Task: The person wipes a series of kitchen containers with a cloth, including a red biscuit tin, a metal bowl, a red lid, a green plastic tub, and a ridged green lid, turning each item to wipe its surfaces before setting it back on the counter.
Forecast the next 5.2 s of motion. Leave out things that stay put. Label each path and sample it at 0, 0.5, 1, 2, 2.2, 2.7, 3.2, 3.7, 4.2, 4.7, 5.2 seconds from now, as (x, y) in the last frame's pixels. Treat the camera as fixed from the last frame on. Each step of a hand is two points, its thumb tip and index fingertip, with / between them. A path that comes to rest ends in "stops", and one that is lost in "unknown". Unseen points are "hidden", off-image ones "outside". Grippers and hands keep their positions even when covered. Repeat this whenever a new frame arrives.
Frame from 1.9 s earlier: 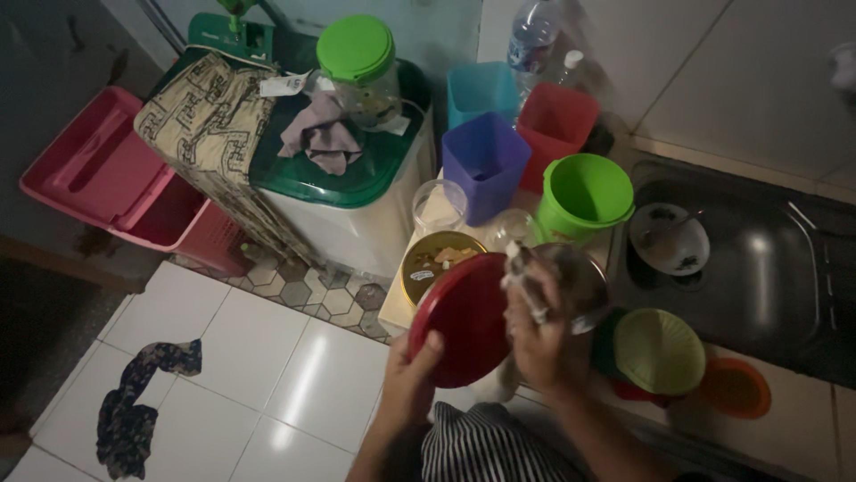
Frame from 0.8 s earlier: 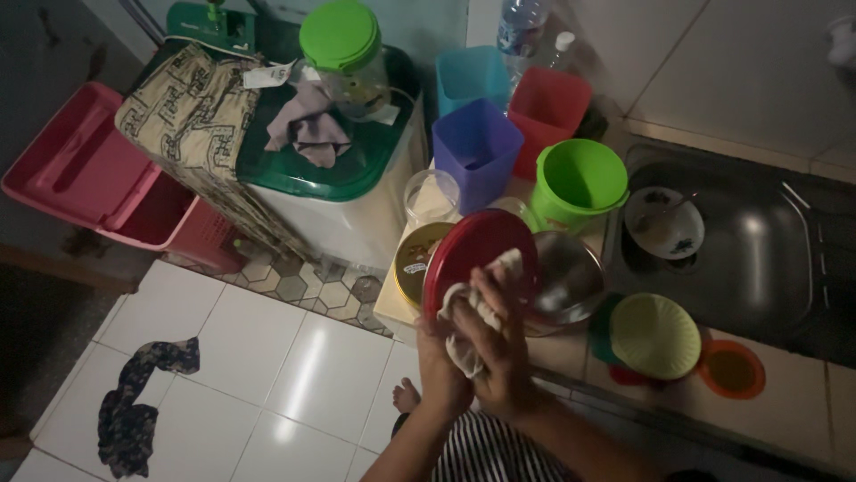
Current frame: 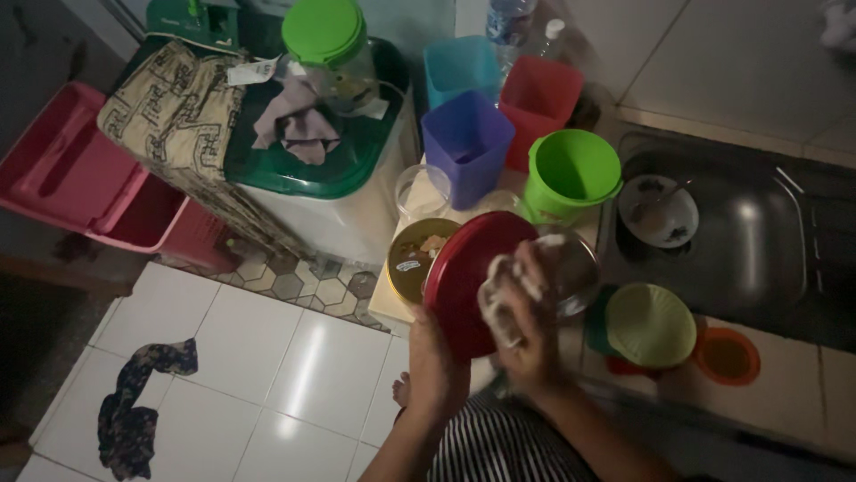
red round lid: (479, 281) (541, 295) (561, 272) (555, 271) (557, 270) (560, 272) (559, 273) (558, 272) (564, 282) (551, 266) (548, 264)
off-white wiping cloth: (512, 295) (604, 305) (587, 337) (581, 332) (583, 333) (586, 329) (585, 328) (584, 333) (592, 340) (583, 331) (582, 331)
left hand: (411, 308)/(464, 282) (500, 289)/(499, 264) (529, 240)/(514, 225) (525, 236)/(519, 236) (526, 234)/(517, 236) (525, 234)/(518, 234) (521, 237)/(521, 229) (521, 233)/(519, 225) (518, 303)/(499, 282) (532, 291)/(502, 267) (517, 291)/(501, 276)
right hand: (494, 304)/(506, 269) (602, 292)/(603, 271) (605, 276)/(618, 263) (588, 262)/(601, 259) (589, 261)/(603, 258) (584, 276)/(608, 262) (580, 282)/(611, 261) (579, 280)/(606, 259) (611, 273)/(619, 263) (580, 263)/(604, 248) (574, 233)/(583, 229)

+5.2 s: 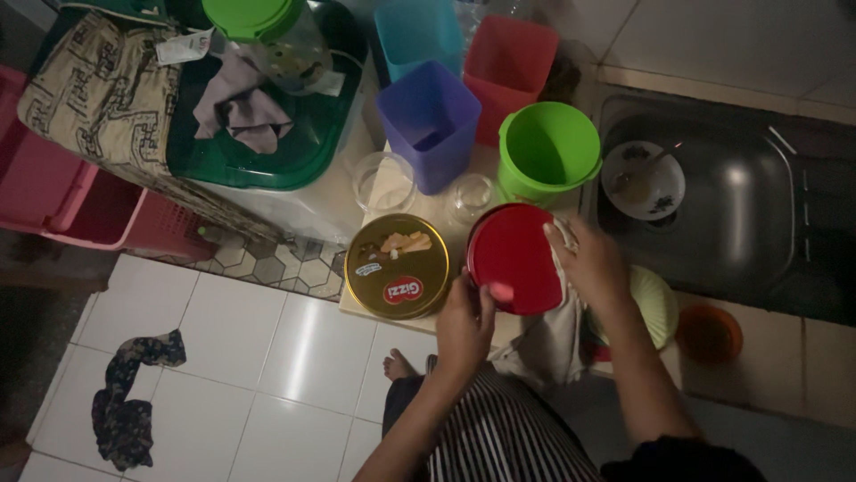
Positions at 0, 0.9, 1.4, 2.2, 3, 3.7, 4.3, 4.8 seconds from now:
red round lid: (519, 258) (545, 250) (545, 254) (547, 244) (541, 252) (567, 266) (576, 256) (578, 196)
red biscuit tin: (508, 265) (508, 265) (508, 265) (508, 265) (524, 271) (541, 278) (550, 271) (552, 216)
off-white wiping cloth: (555, 328) (577, 317) (601, 325) (557, 330) (549, 327) (548, 332) (543, 328) (530, 311)
green plastic tub: (548, 153) (548, 153) (548, 153) (548, 153) (548, 153) (554, 142) (603, 114) (530, 127)
left hand: (486, 290)/(470, 272) (508, 223)/(481, 198) (508, 224)/(486, 198) (503, 221)/(482, 196) (513, 208)/(495, 205) (509, 186)/(505, 139) (553, 167)/(559, 153) (492, 206)/(478, 180)
right hand: (545, 224)/(557, 216) (612, 253)/(602, 255) (616, 264)/(599, 265) (538, 258)/(567, 244) (553, 260)/(569, 259) (579, 271)/(587, 253) (585, 269)/(600, 264) (561, 224)/(591, 199)

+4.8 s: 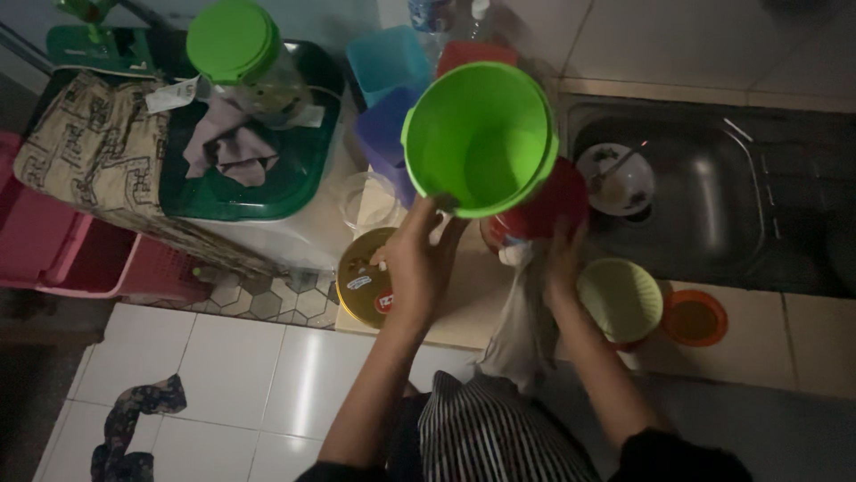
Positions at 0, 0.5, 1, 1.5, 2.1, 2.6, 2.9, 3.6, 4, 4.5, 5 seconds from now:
red round lid: (540, 199) (505, 180) stops
red biscuit tin: (526, 222) (498, 225) stops
off-white wiping cloth: (522, 319) (524, 303) (557, 255) (514, 253) (528, 262) (550, 256) (539, 295) (532, 288) (577, 259) (565, 324) (513, 320)
green plastic tub: (480, 139) (433, 175) (480, 225) (460, 232) (465, 241) (522, 333) (532, 366) (504, 368) (490, 331) (479, 267) (485, 250)
left hand: (465, 216)/(449, 193) (428, 250)/(410, 238) (469, 297)/(458, 278) (455, 301)/(443, 294) (473, 308)/(454, 296) (463, 375)/(465, 361) (450, 387)/(466, 381) (417, 387)/(437, 375) (427, 365)/(429, 349) (449, 333)/(434, 308) (476, 325)/(458, 297)
right hand: (542, 232)/(567, 207) (562, 204)/(560, 201) (672, 227)/(632, 181) (516, 239)/(558, 198) (540, 237)/(556, 200) (553, 252)/(539, 234) (528, 301)/(512, 282) (531, 307)/(523, 293) (582, 277)/(573, 247) (570, 317)/(586, 294) (507, 330)/(515, 322)

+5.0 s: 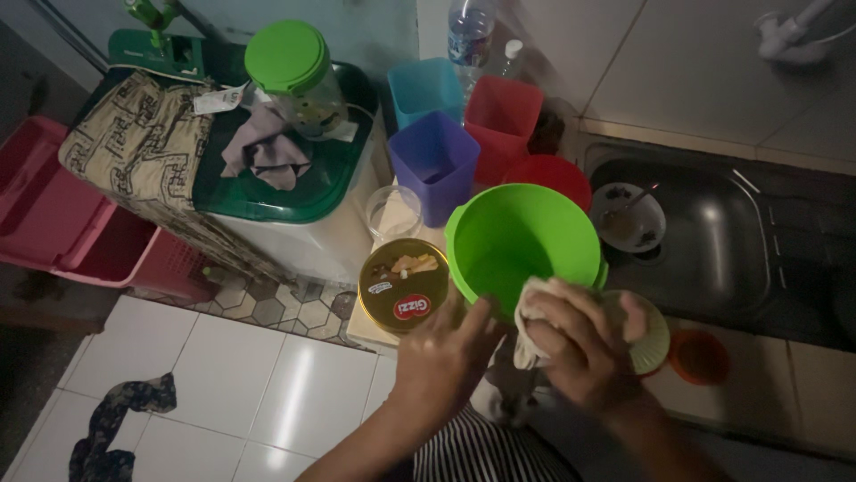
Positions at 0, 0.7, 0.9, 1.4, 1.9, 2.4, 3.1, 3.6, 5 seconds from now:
off-white wiping cloth: (535, 328) (599, 353) (552, 368) (538, 354) (538, 327) (535, 306) (528, 299) (479, 277) (574, 266)
green plastic tub: (524, 253) (515, 377) (503, 339) (482, 301) (480, 281) (473, 279) (490, 258) (517, 242) (481, 306)
left hand: (500, 330)/(487, 300) (487, 373)/(462, 326) (509, 380)/(485, 338) (513, 342)/(465, 322) (499, 330)/(452, 323) (510, 330)/(458, 321) (442, 291)/(436, 301) (441, 279)/(455, 261) (392, 287)/(410, 271)
right hand: (528, 338)/(538, 330) (580, 350)/(585, 325) (540, 380)/(541, 344) (527, 323)/(546, 286) (556, 289)/(555, 259) (549, 265)/(541, 266) (558, 282)/(559, 255) (477, 312)/(476, 291) (576, 296)/(579, 257)

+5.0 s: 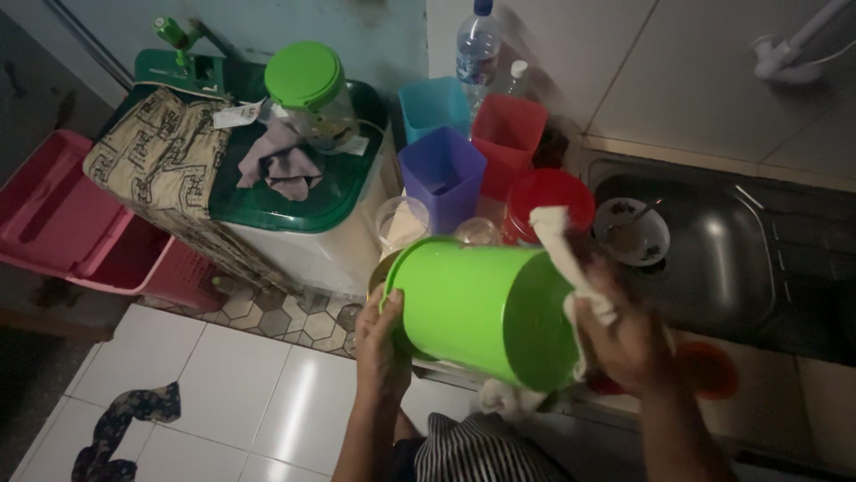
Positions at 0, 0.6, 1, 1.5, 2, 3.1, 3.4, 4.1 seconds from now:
off-white wiping cloth: (571, 274) (530, 306) (497, 331) (518, 310) (530, 314) (469, 286) (532, 237) (555, 296)
green plastic tub: (481, 312) (469, 314) (454, 288) (446, 291) (459, 294) (489, 258) (479, 272) (504, 248)
left hand: (396, 292)/(413, 277) (394, 296)/(410, 283) (362, 289)/(382, 281) (361, 295)/(369, 279) (378, 289)/(394, 278) (437, 306)/(429, 282) (436, 308)/(434, 284) (418, 280)/(453, 266)
right hand: (574, 303)/(576, 266) (545, 328)/(536, 286) (517, 375)/(500, 339) (528, 336)/(509, 297) (544, 324)/(528, 291) (477, 318)/(464, 295) (528, 263)/(522, 239) (549, 289)/(560, 254)

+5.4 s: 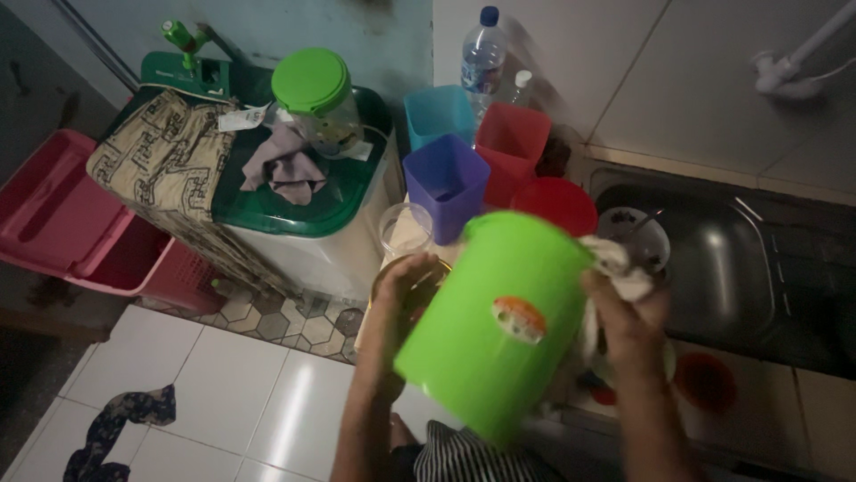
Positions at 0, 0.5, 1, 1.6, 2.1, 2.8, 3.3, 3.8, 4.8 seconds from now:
off-white wiping cloth: (605, 281) (555, 368) (627, 216) (588, 229) (605, 228) (551, 354) (516, 434) (506, 360) (473, 354)
green plastic tub: (498, 324) (493, 264) (497, 350) (524, 367) (522, 314) (523, 317) (517, 286) (491, 226) (474, 230)
left hand: (399, 273)/(423, 264) (385, 282)/(439, 267) (389, 332)/(438, 309) (454, 321)/(506, 322) (414, 279)/(462, 266) (422, 296)/(447, 251) (412, 250)/(455, 227) (398, 195)/(444, 179) (381, 197)/(430, 183)
right hand: (593, 275)/(592, 268) (560, 357)/(574, 334) (678, 175)/(630, 174) (608, 208)/(588, 196) (648, 249)/(633, 221) (533, 352)/(520, 321) (500, 324)/(489, 311) (485, 294)/(485, 298) (460, 290)/(465, 287)

